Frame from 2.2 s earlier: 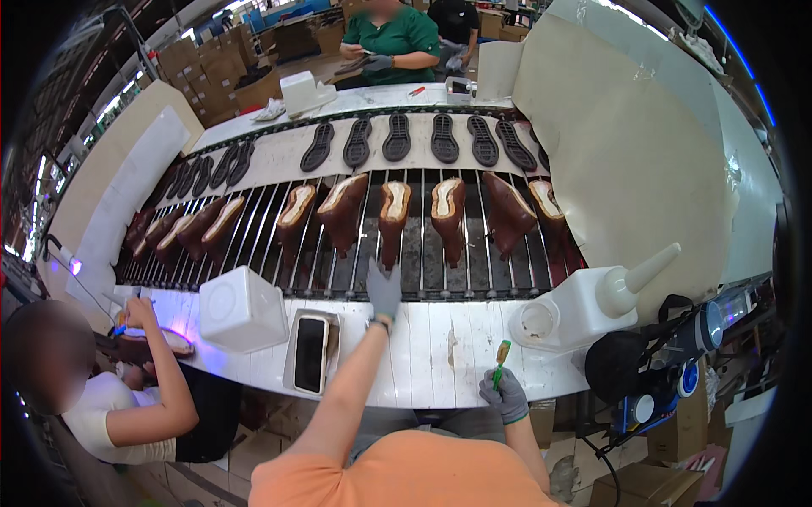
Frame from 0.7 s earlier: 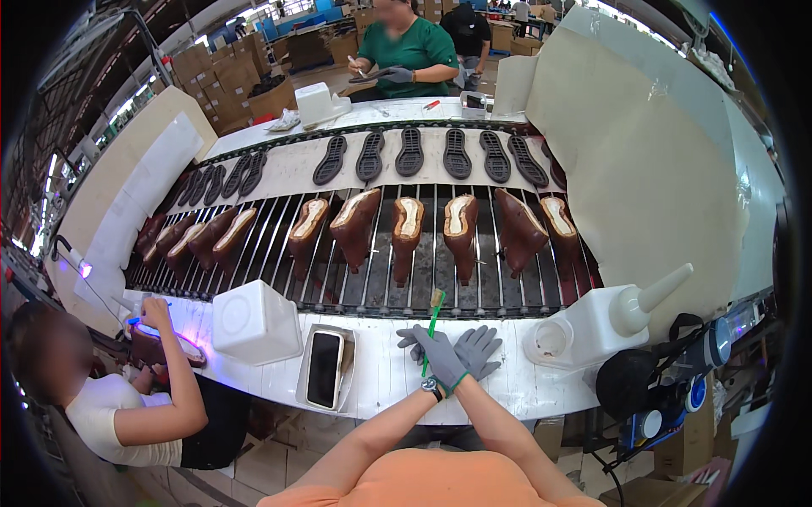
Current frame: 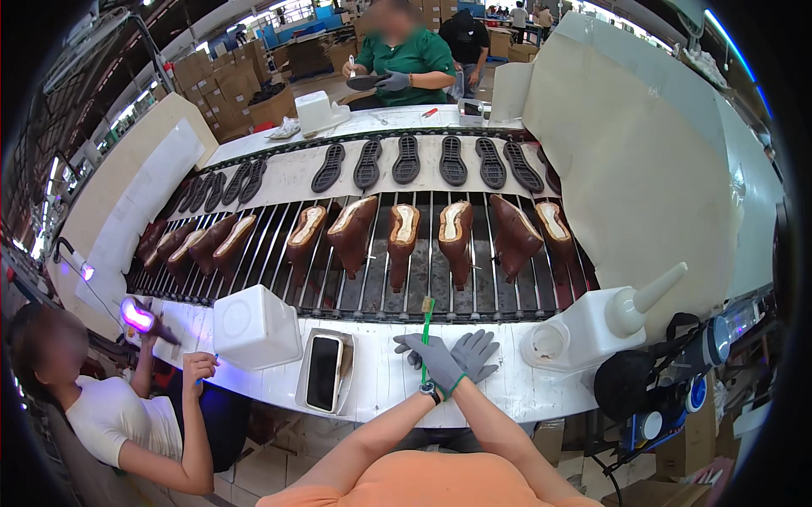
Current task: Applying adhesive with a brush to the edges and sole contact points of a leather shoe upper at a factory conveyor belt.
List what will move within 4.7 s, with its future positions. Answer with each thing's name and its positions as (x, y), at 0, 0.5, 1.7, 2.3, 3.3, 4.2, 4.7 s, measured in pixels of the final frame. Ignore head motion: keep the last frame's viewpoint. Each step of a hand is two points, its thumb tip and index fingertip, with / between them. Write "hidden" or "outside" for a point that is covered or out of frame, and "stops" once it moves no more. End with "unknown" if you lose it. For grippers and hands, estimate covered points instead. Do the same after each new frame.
right hand: (409, 338)/(397, 340) (410, 338)/(399, 339) (415, 352)/(401, 347) stops

